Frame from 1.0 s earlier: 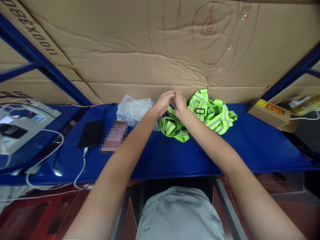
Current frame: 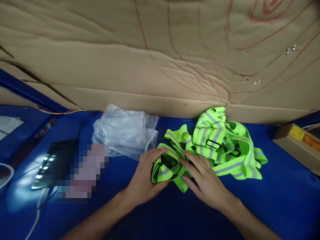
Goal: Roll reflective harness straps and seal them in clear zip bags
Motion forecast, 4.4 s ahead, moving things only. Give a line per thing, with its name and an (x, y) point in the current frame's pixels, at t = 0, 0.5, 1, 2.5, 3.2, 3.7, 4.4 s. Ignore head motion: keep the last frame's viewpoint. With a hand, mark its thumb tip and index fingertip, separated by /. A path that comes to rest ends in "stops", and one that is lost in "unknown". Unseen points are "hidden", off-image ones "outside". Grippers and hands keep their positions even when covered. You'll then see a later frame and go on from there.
neon green reflective harness: (170, 162) (171, 168) (176, 169) (177, 171) (177, 169) (180, 167) (181, 169)
left hand: (168, 175)/(165, 152) (170, 181)/(163, 156) (178, 186)/(172, 165) (175, 196)/(179, 167) (179, 196)/(178, 172) (172, 186)/(167, 165) (169, 195)/(172, 179)
right hand: (185, 176)/(179, 161) (187, 180)/(183, 171) (188, 178)/(183, 168) (189, 179)/(186, 171) (190, 178)/(186, 170) (189, 179)/(183, 168) (193, 183)/(185, 174)

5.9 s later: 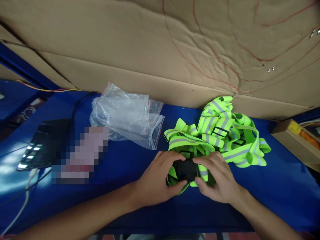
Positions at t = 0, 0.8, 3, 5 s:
left hand: (183, 180)/(184, 162) (182, 180)/(183, 170) unknown
right hand: (196, 176)/(193, 162) (190, 187)/(187, 166) unknown

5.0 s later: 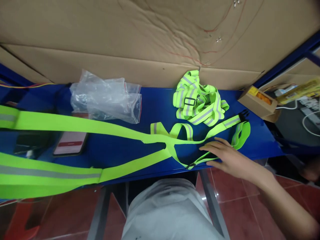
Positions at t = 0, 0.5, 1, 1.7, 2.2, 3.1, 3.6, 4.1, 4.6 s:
neon green reflective harness: hidden (167, 140) (168, 140) (163, 139) (149, 121) (172, 141) (167, 139) (166, 141) (167, 142)
right hand: (205, 161)/(198, 149) (240, 127)/(240, 119) (253, 114)/(265, 91) (176, 122)/(164, 101) unknown

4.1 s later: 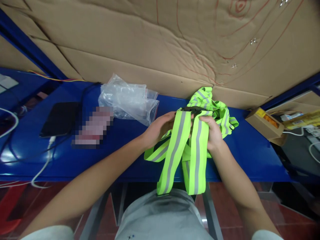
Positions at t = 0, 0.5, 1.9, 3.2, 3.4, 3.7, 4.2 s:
neon green reflective harness: (182, 147) (179, 148) (183, 177) (184, 148) (183, 150) (181, 151) (179, 150)
left hand: (175, 112)/(189, 119) (181, 121)/(180, 121) (201, 186)/(202, 176) (190, 125)/(188, 133) (190, 122)/(186, 135) (190, 131)/(189, 123) (190, 134)/(186, 127)
right hand: (198, 117)/(189, 119) (183, 118)/(179, 120) (190, 148)/(183, 139) (194, 126)/(194, 110) (193, 123)/(190, 129) (190, 120)/(183, 123) (198, 120)/(189, 126)

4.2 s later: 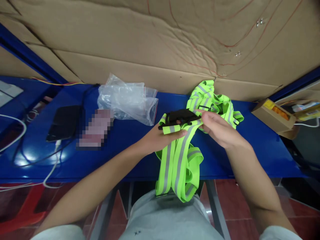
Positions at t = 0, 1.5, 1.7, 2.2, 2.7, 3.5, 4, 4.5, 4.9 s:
neon green reflective harness: (179, 150) (197, 146) (191, 143) (185, 148) (176, 146) (179, 137) (173, 129) (154, 115) (157, 111)
right hand: (196, 118)/(188, 124) (220, 127)/(214, 129) (215, 118)/(211, 118) (193, 121)/(195, 111) (199, 122)/(191, 131) (194, 122)/(186, 111) (202, 117)/(191, 100) (178, 133)/(180, 139) (178, 134)/(175, 115)

